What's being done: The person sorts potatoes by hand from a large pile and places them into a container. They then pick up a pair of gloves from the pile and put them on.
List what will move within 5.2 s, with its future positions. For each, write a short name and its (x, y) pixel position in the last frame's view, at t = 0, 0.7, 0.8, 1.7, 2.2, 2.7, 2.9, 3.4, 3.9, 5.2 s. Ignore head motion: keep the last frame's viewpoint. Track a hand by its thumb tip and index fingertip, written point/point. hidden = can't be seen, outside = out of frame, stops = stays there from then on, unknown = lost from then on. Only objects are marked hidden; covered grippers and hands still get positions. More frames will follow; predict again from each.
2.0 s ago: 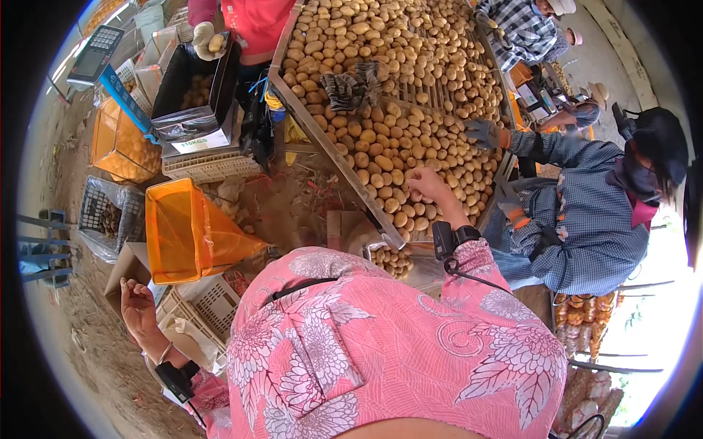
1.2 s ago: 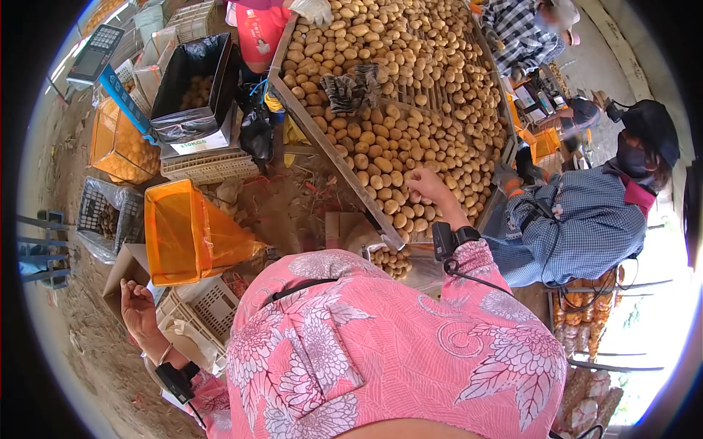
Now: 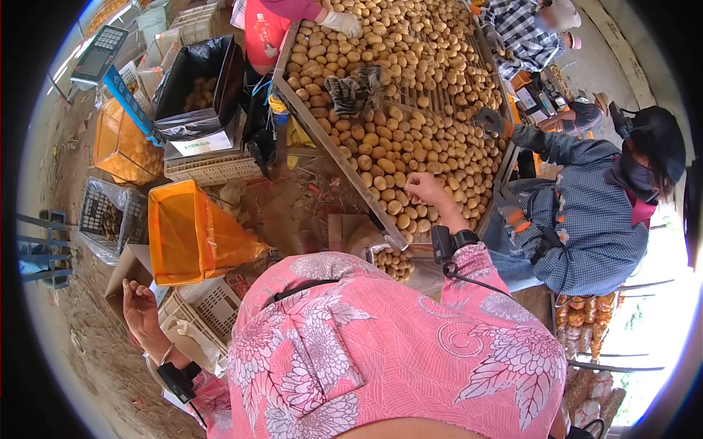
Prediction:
gray striped work glove: (345, 97) (345, 97) (345, 97) (343, 96) (350, 88) (362, 113) (367, 124) (376, 136) (362, 108) (393, 89)
left hand: (126, 287)/(127, 280) (136, 256)/(139, 251) (149, 236)/(150, 227) (339, 90)/(332, 75) (346, 62)/(351, 66) (364, 87)/(377, 85) (362, 97)/(372, 90) (381, 114)/(376, 107) (356, 91)/(355, 92) (396, 89)/(394, 89)
right hand: (406, 187)/(409, 190) (398, 194)/(401, 197) (398, 193)/(400, 195) (403, 182)/(408, 189) (409, 166)/(408, 171) (392, 128)/(385, 130) (383, 130)/(381, 134) (391, 122)/(390, 122) (399, 65)/(394, 70) (405, 81)/(400, 78)

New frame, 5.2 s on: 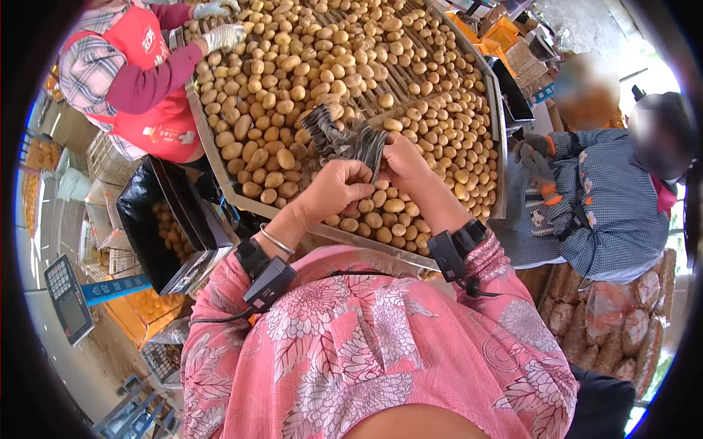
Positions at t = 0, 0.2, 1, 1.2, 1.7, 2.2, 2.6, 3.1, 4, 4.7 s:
gray striped work glove: (360, 149) (369, 152) (387, 137) (388, 148) (367, 149) (366, 152) (373, 162) (370, 175) (365, 179) (363, 177)
left hand: (373, 189)/(370, 189) (385, 198)/(380, 198) (387, 157)/(374, 156) (382, 166)/(371, 164) (383, 188)/(381, 187) (391, 199)/(389, 198) (400, 215)/(397, 215) (406, 235)/(401, 233) (398, 232)/(390, 233) (394, 228)/(386, 231)
right hand: (372, 149)/(365, 147) (384, 152)/(376, 142) (376, 158)/(380, 151) (371, 164)/(376, 158) (373, 156)/(364, 148) (362, 172)/(351, 138) (363, 160)/(352, 143) (345, 167)/(331, 157) (348, 168)/(335, 156) (339, 165)/(325, 154)

